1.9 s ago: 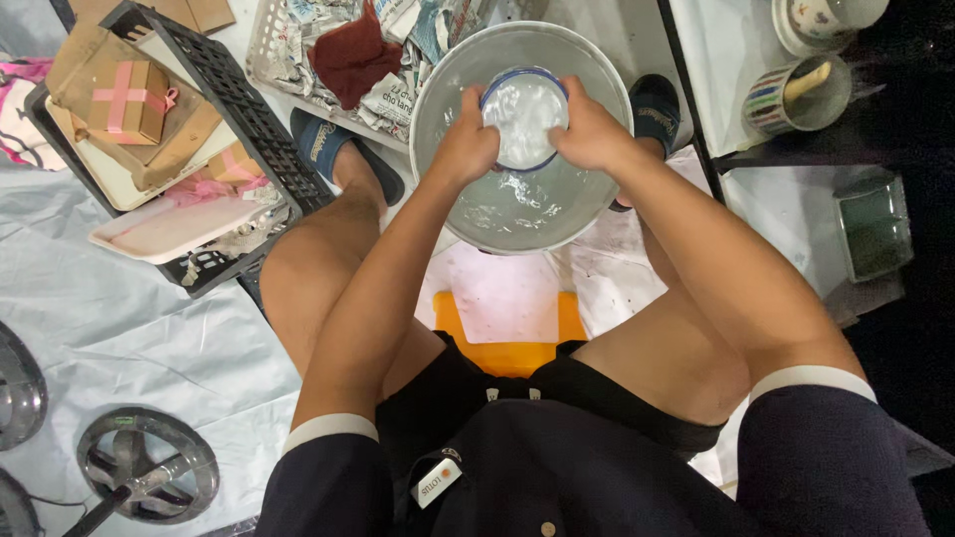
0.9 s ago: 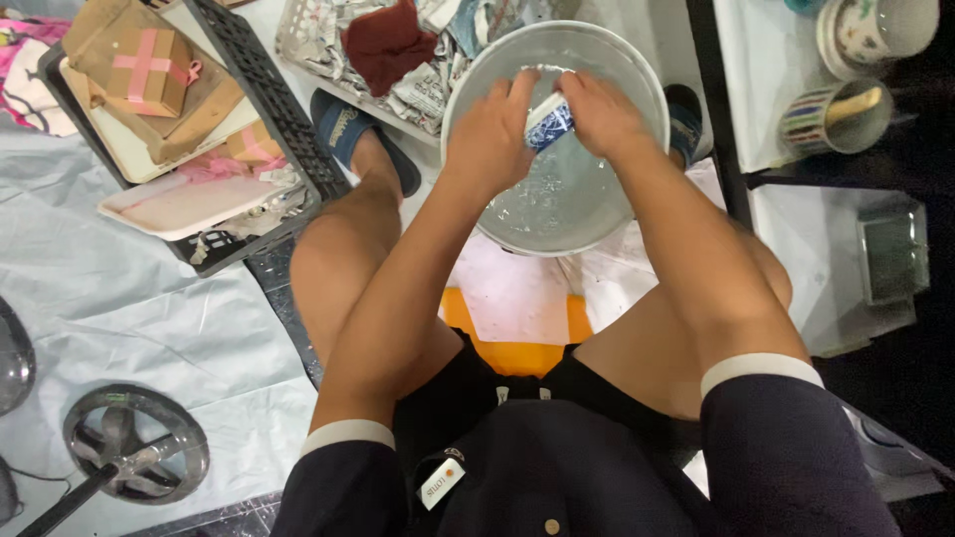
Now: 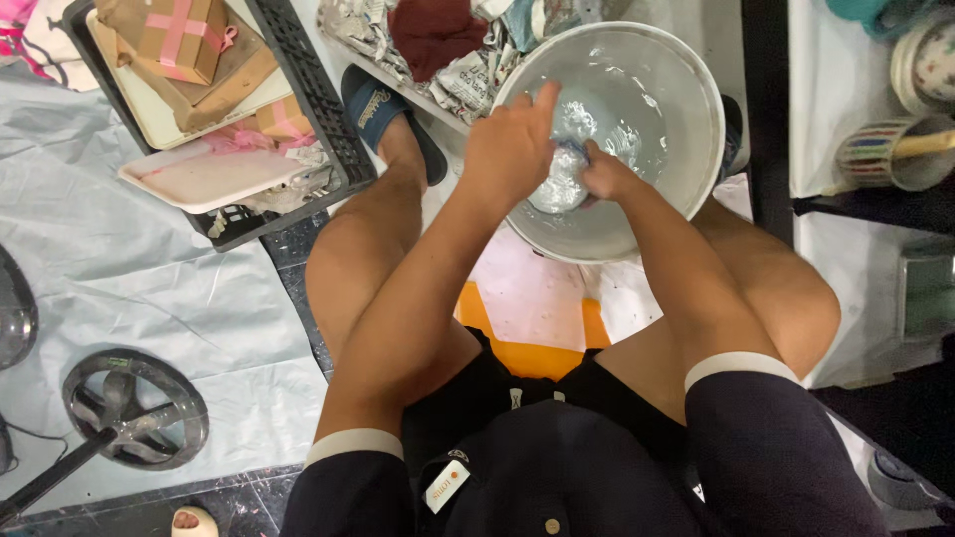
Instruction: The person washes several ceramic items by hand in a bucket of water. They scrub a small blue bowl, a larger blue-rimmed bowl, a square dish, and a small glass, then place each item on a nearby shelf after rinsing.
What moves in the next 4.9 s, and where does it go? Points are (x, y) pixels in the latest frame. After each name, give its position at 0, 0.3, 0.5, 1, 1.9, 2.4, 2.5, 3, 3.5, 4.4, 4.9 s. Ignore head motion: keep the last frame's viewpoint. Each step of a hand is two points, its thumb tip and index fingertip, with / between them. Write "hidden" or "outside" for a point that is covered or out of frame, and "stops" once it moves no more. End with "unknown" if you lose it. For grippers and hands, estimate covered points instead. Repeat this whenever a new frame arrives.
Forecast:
blue and white ceramic bowl: (560, 178) (563, 162) (577, 164) (593, 173) (590, 180) (600, 170) (594, 165) (600, 159) (589, 158) (595, 158) (604, 149)
left hand: (553, 145)/(552, 86) (549, 147)/(542, 110) (549, 141)/(527, 117) (546, 190)/(552, 143) (559, 172)/(564, 142) (573, 142)/(568, 130) (571, 139)/(565, 125) (567, 138)/(560, 129) (560, 138)/(554, 128) (569, 134)/(560, 115) (556, 150)/(585, 107)
right hand: (579, 166)/(577, 150) (586, 156)/(581, 151) (604, 159)/(597, 153) (620, 167)/(610, 158) (616, 187)/(608, 173) (634, 181)/(658, 128) (627, 188)/(635, 141) (571, 227)/(568, 177) (574, 215)/(589, 154) (605, 205)/(603, 195) (661, 130)/(604, 153)

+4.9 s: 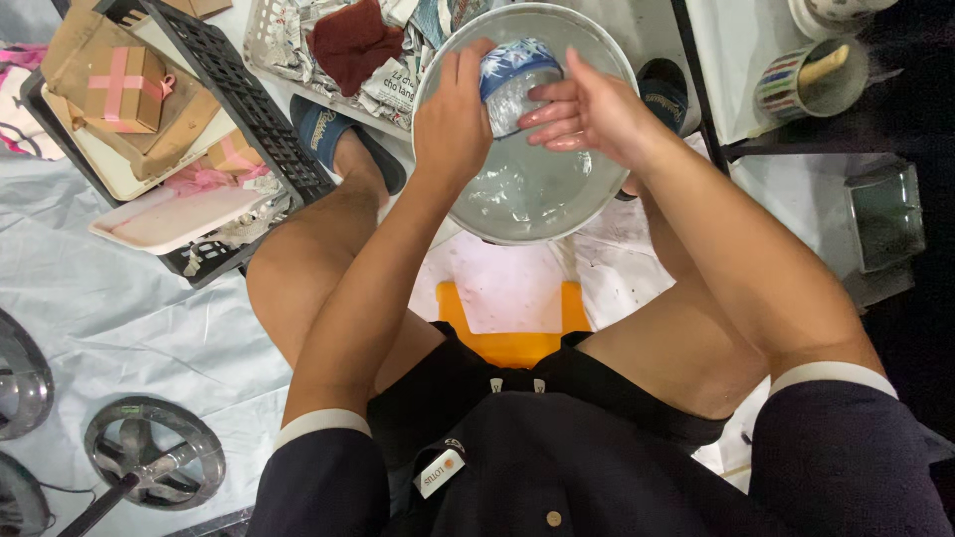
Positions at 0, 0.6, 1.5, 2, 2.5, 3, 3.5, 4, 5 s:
blue and white ceramic bowl: (519, 87) (536, 90) (542, 117) (625, 165) (916, 478) (906, 494) (909, 439) outside outside
green rectangular divided dish: (885, 216) (885, 216) (885, 216) (885, 216) (885, 216) (885, 216) hidden hidden (813, 178)
left hand: (476, 98)/(488, 48) (525, 118)/(556, 83) (541, 93)/(544, 55) (529, 88)/(551, 78) (659, 173)/(693, 162) (730, 379)/(764, 381) (752, 416)/(786, 422) (734, 387)/(769, 394) (700, 343)/(735, 317)
right hand: (570, 54)/(530, 94) (572, 51)/(540, 64) (536, 164)/(528, 113) (579, 200)/(576, 190) (729, 429)/(781, 421) (784, 437)/(803, 441) (818, 403)/(836, 403) (756, 365)/(777, 353) (759, 193)/(770, 190)

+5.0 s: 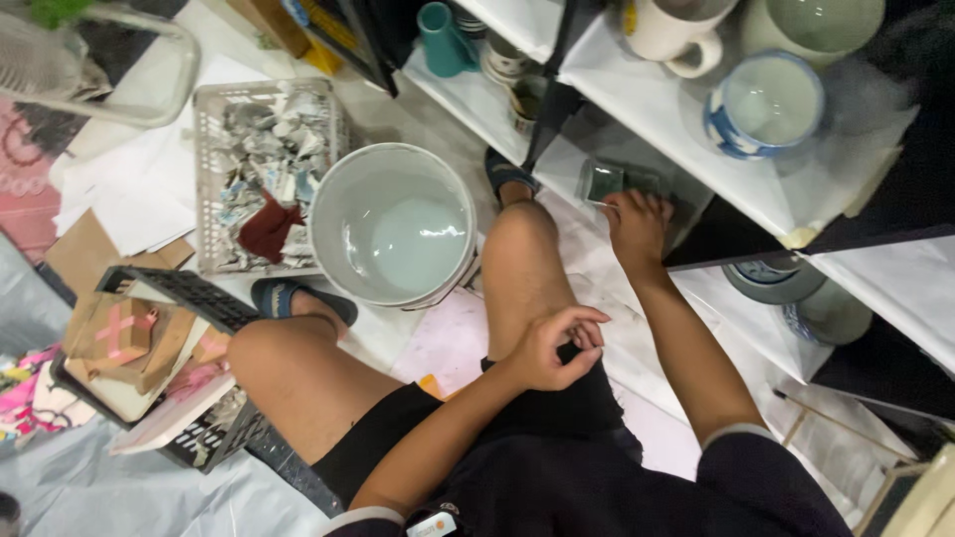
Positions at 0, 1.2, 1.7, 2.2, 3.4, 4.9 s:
green rectangular divided dish: (619, 185) (356, 293) (345, 266) (352, 272) (387, 246) (388, 245)
left hand: (594, 352)/(603, 318) (328, 305)/(336, 303) (310, 268)/(331, 246) (314, 289)/(321, 280) (376, 289)/(360, 263) (382, 261)/(365, 250)
right hand: (603, 209)/(609, 203) (301, 273)/(263, 251) unknown

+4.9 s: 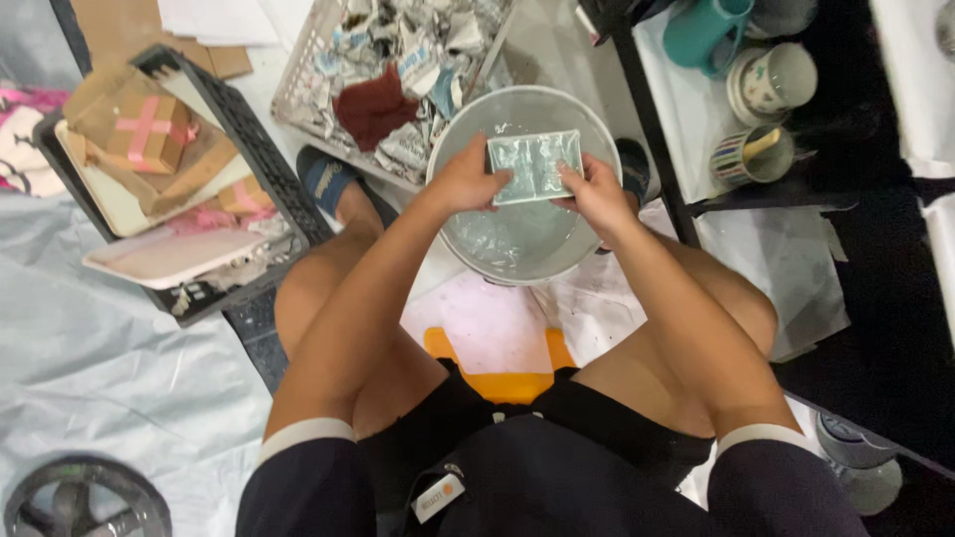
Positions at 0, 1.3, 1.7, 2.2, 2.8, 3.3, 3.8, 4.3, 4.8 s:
green rectangular divided dish: (534, 166) (538, 174) (548, 184) (514, 185) (500, 182) (487, 179) (520, 154) (535, 169) (533, 174)
left hand: (512, 176)/(491, 153) (509, 186)/(493, 141) (533, 204)/(545, 149) (503, 215)/(477, 168) (490, 223)/(473, 192) (476, 193)/(478, 189) (493, 170)/(496, 152) (512, 164)/(505, 128) (509, 175)/(510, 131)
right hand: (559, 167)/(553, 160) (572, 179)/(582, 139) (582, 171)/(578, 159) (547, 219)/(539, 174) (540, 216)/(535, 178) (557, 203)/(549, 169) (546, 143)/(543, 130) (557, 161)/(568, 129) (548, 166)/(558, 139)

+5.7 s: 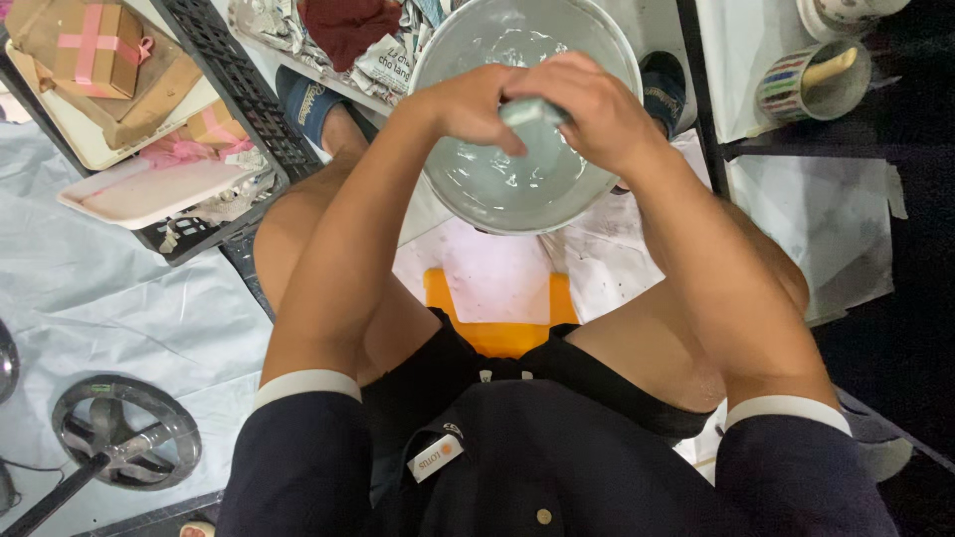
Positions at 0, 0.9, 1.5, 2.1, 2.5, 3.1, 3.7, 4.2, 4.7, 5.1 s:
green rectangular divided dish: (533, 115) hidden hidden hidden (515, 119) (512, 121) (528, 92) (538, 78) (516, 64) (537, 76)
left hand: (513, 153)/(533, 102) (471, 130)/(463, 77) (480, 150)/(470, 100) (490, 144)/(472, 108) (513, 104)/(516, 102) (523, 135)/(508, 86) (506, 105)/(499, 69) (510, 83)/(513, 55) (481, 114)/(481, 51) (464, 115)/(467, 99)
right hand: (558, 118)/(518, 82) (545, 115)/(533, 50) (542, 115)/(531, 71) (542, 118)/(530, 76) (541, 114)/(528, 68) (526, 98)/(528, 75) (542, 72)/(551, 59) (541, 74)/(554, 46) (543, 67)/(525, 41) (545, 92)/(549, 64)

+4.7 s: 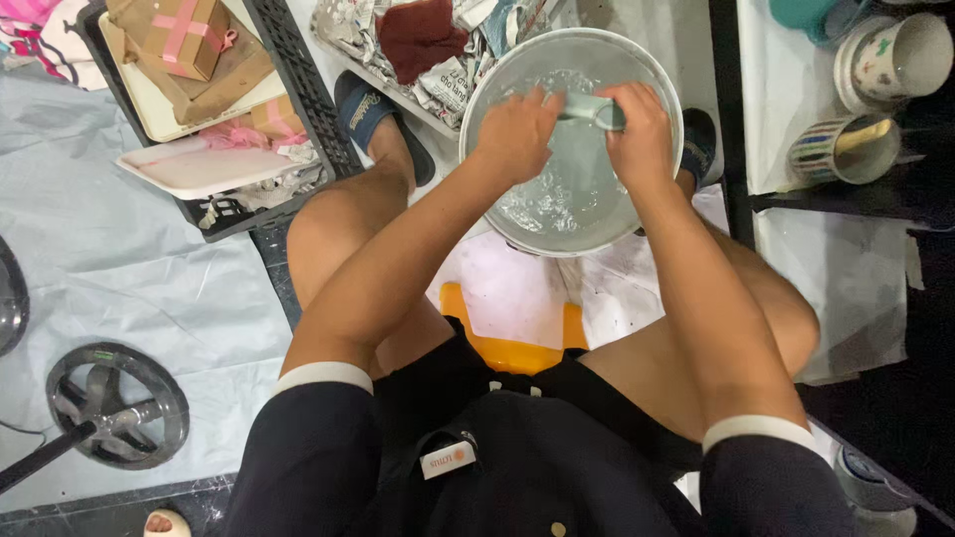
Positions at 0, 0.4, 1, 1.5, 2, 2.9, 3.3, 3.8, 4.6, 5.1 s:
green rectangular divided dish: (588, 112) (592, 122) (541, 181) (548, 141) (586, 140) (598, 139) (598, 159) (618, 122) (595, 138) (632, 186)
left hand: (545, 152)/(556, 96) (524, 150)/(529, 134) (524, 124)/(527, 108) (539, 101)/(508, 103) (564, 147)/(557, 125) (564, 151)/(569, 120) (554, 157)/(606, 110) (521, 173)/(550, 89) (542, 177)/(568, 103) (578, 226)/(656, 146)
right hand: (613, 119)/(602, 94) (597, 138)/(605, 113) (558, 161)/(557, 168) (569, 116)/(559, 122) (615, 130)/(609, 116) (617, 135)/(627, 103) (637, 174)/(620, 165) (647, 144)/(657, 107) (622, 142)/(627, 115) (656, 196)/(671, 168)

